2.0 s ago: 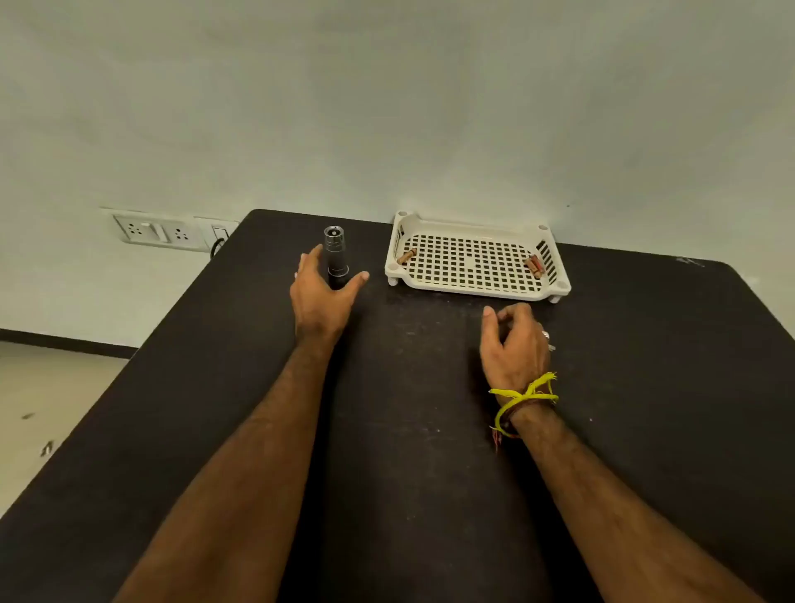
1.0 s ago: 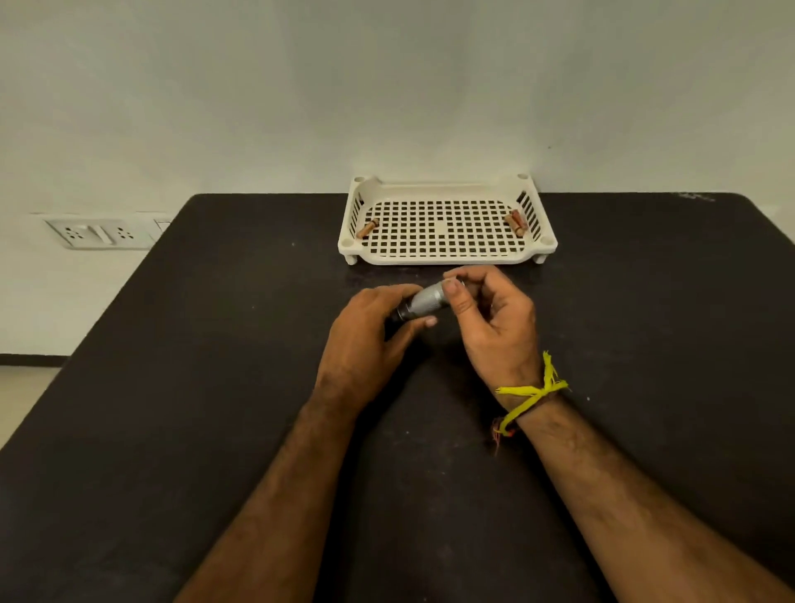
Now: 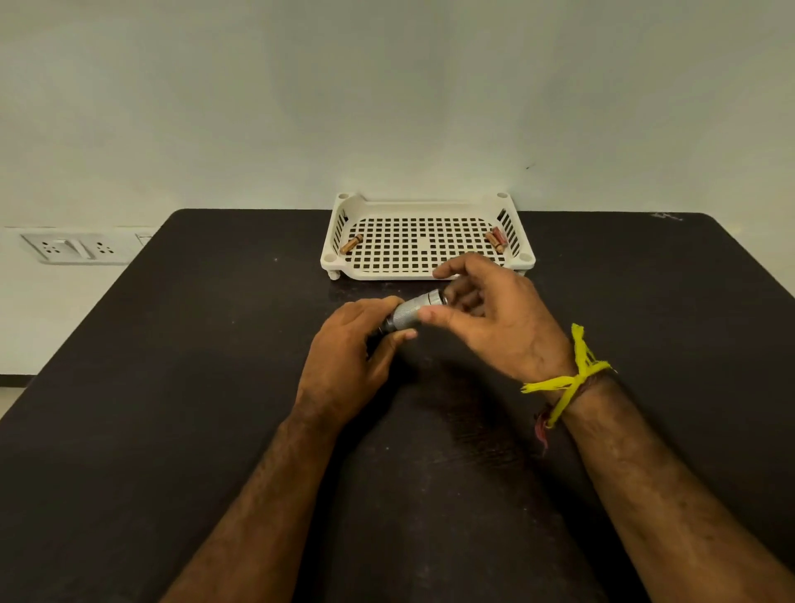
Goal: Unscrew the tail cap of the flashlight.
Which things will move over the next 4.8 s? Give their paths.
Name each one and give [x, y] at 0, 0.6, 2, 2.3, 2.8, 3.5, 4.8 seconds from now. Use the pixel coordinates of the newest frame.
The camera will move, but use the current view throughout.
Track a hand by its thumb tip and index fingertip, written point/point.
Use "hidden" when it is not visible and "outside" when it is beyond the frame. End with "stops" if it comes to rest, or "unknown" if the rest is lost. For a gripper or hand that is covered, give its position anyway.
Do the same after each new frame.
round flashlight tail cap: [439, 297] [435, 293] [438, 300] [430, 310] [437, 302] [442, 299] [525, 316]
right hand: [423, 305]/[432, 286] [417, 290]/[430, 279] [441, 311]/[427, 285] [418, 301]/[428, 291] [432, 319]/[423, 294] [430, 310]/[430, 287] [501, 323]/[522, 311]

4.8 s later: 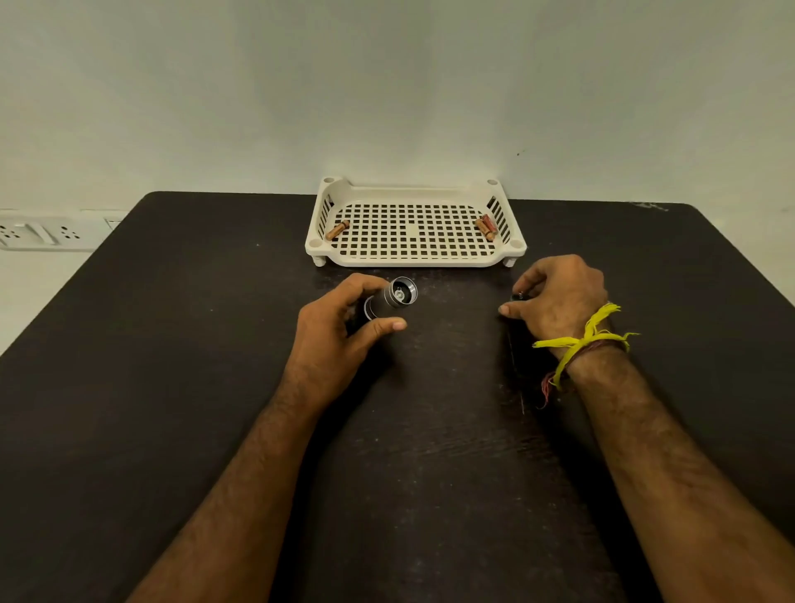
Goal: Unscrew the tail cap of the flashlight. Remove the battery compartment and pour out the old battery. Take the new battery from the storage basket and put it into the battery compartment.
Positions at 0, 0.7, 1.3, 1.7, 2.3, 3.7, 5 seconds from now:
grey metal flashlight body: [386, 301] [397, 302] [355, 279] [386, 288] [294, 276] [272, 290] [272, 290]
black cylindrical battery holder: [400, 293] [408, 293] [414, 293] [432, 267] [401, 300] [397, 302] [382, 304]
left hand: [404, 321]/[396, 286] [407, 315]/[387, 273] [358, 278]/[321, 247] [404, 307]/[380, 270] [318, 277]/[294, 269] [392, 310]/[401, 270] [381, 294]/[379, 284]
right hand: [492, 309]/[515, 297] [429, 268]/[410, 287] [420, 291]/[401, 281] [449, 268]/[432, 261] [394, 308]/[415, 283] [413, 295]/[412, 281] [406, 305]/[394, 283]

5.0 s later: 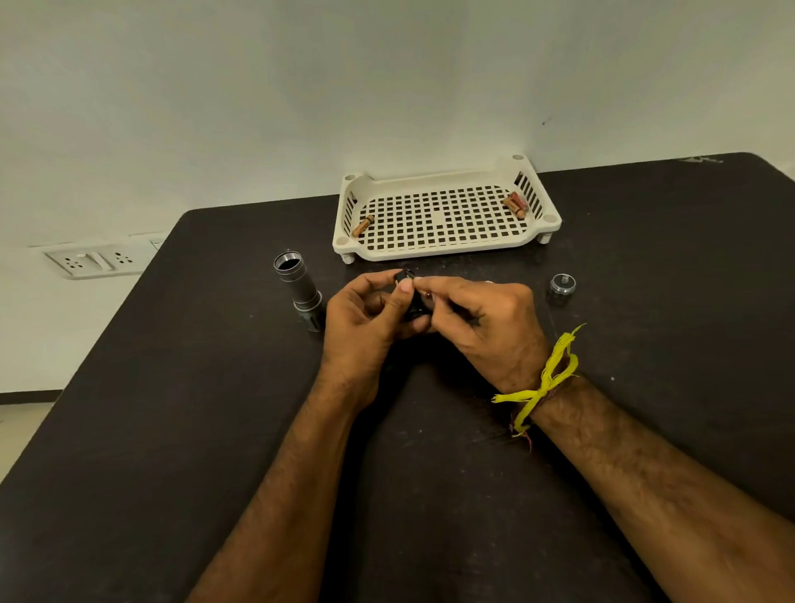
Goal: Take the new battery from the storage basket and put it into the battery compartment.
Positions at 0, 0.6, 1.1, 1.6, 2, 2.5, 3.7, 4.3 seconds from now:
black cylindrical battery holder: [411, 295] [412, 292] [411, 293] [424, 305] [427, 308] [409, 292] stops
black and copper battery: [422, 297] [478, 296] hidden hidden hidden hidden hidden hidden
black and copper battery: hidden hidden [416, 292] [430, 302] [434, 307] [446, 313] hidden hidden
left hand: [410, 284]/[406, 275] [404, 286]/[411, 263] [399, 282]/[415, 264] [419, 296]/[428, 273] [424, 300]/[432, 274] [416, 288]/[409, 262] [406, 287]/[413, 263] [406, 289]/[412, 272]
right hand: [436, 293]/[421, 272] [475, 296]/[481, 288] [450, 283]/[446, 271] [430, 299]/[433, 283] [432, 297]/[445, 291] [443, 286]/[444, 278] [428, 306]/[424, 276] [427, 308]/[423, 292]

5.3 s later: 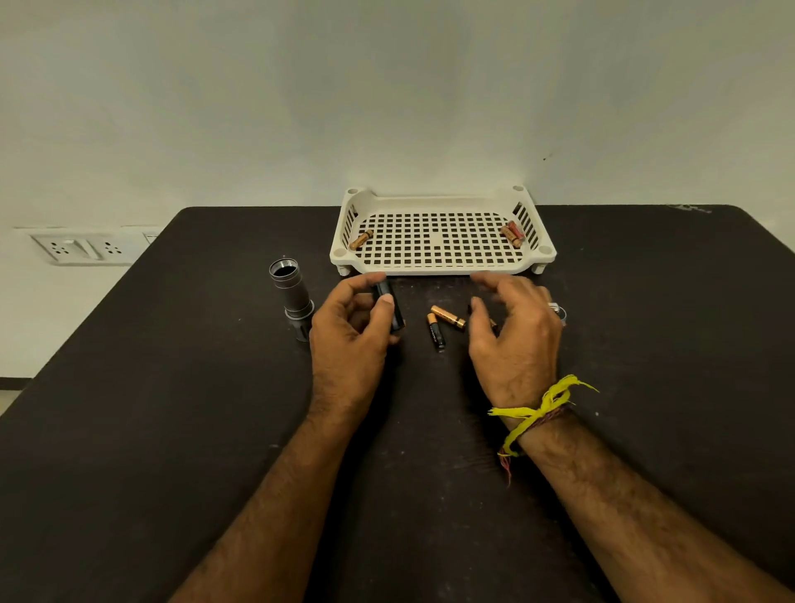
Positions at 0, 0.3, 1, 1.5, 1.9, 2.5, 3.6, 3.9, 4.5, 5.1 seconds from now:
black cylindrical battery holder: [389, 305] [392, 302] [384, 293] [371, 282] [364, 283] [402, 287] [398, 290] [395, 289] [418, 307] [406, 303]
copper-coloured battery: [360, 240] [360, 240] [360, 240] [372, 228] [384, 216] [443, 269] [410, 289] [401, 289] [422, 308] [408, 297]
left hand: [384, 296]/[379, 272] [403, 308]/[381, 271] [379, 282]/[372, 261] [369, 286]/[351, 258] [369, 286]/[356, 254] [414, 309]/[393, 266] [402, 304]/[392, 263] [398, 301]/[387, 262] [415, 315]/[414, 281] [423, 308]/[408, 274]
right hand: [476, 301]/[475, 276] [483, 301]/[478, 272] [457, 281]/[451, 260] [369, 247]/[355, 237] [391, 220]/[383, 202] [436, 282]/[458, 261] [423, 291]/[430, 281] [421, 304]/[416, 288] [436, 293]/[437, 282] [481, 231]/[485, 224]

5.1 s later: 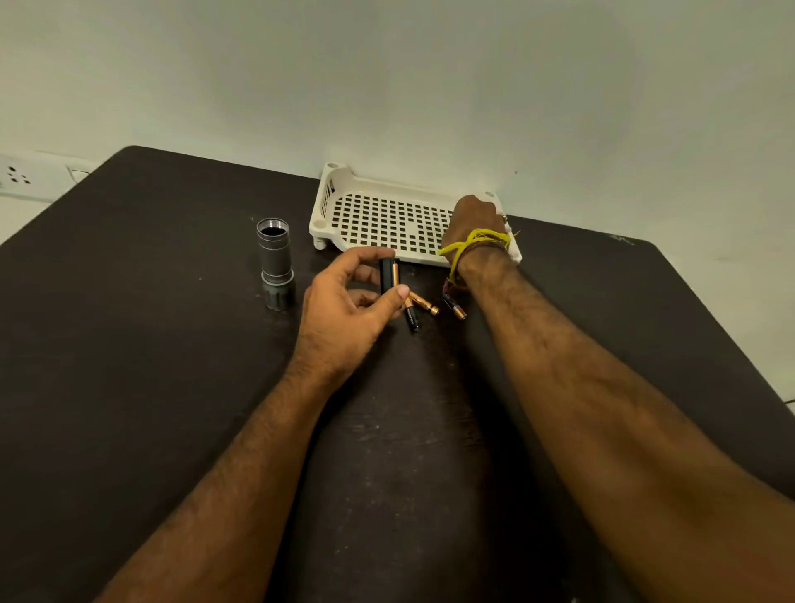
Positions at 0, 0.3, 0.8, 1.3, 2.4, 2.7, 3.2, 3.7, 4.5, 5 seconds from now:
black cylindrical battery holder: [389, 282] [387, 278] [381, 274] [377, 276] [359, 263] [368, 267] [377, 269] [375, 272] [378, 272] [378, 267]
copper-coloured battery: [395, 276] [395, 274] [379, 269] hidden hidden [355, 262] [366, 265] [365, 267] hidden hidden
copper-coloured battery: hidden hidden hidden [415, 259] [372, 264] [374, 266] [383, 269] [383, 272] [376, 266] [367, 260]
red battery: [483, 233] [483, 233] [483, 233] [483, 233] [483, 233] [483, 233] [483, 233] [461, 241] [415, 257] [409, 256]
left hand: [405, 289]/[395, 254] [405, 287]/[393, 250] [381, 278]/[381, 243] [366, 272]/[378, 248] [357, 270]/[355, 237] [366, 274]/[363, 240] [374, 274]/[373, 243] [375, 275]/[379, 245] [379, 277]/[379, 241] [377, 267]/[382, 238]
right hand: [456, 226]/[460, 221] [459, 215]/[468, 210] [439, 209]/[443, 210] [424, 241]/[426, 233] [383, 283]/[376, 258] [386, 284]/[382, 269] [413, 261]/[408, 250] [442, 222]/[447, 220] [419, 244]/[427, 229] [425, 253]/[435, 237]

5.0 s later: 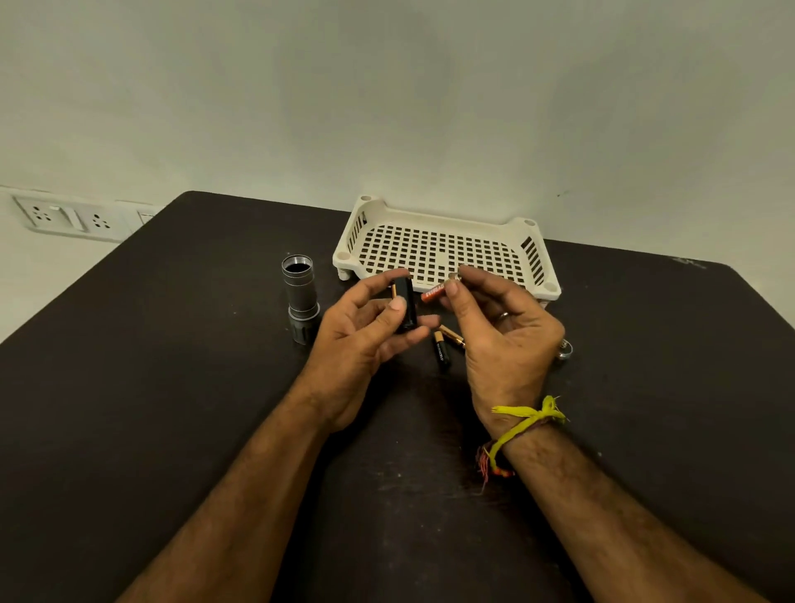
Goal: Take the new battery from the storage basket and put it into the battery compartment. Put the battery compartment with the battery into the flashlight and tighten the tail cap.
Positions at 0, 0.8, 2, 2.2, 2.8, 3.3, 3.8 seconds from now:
grey metal flashlight body: [302, 300] [302, 300] [302, 300] [302, 300] [323, 287] [362, 295] [365, 298]
black cylindrical battery holder: [405, 302] [416, 316] [425, 299] [434, 292] [445, 299] [438, 291] [442, 285]
red battery: [437, 291] [421, 318] hidden hidden hidden hidden hidden
left hand: [403, 303]/[409, 272] [415, 315]/[417, 275] [412, 320]/[379, 249] [408, 306]/[357, 257] [349, 284]/[324, 260] [378, 300]/[363, 268] [384, 304]/[372, 272]
right hand: [454, 288]/[465, 270] [428, 299]/[436, 284] [417, 304]/[444, 273] [425, 295]/[462, 262] [452, 290]/[462, 269] [422, 300]/[452, 266] [427, 298]/[463, 263]

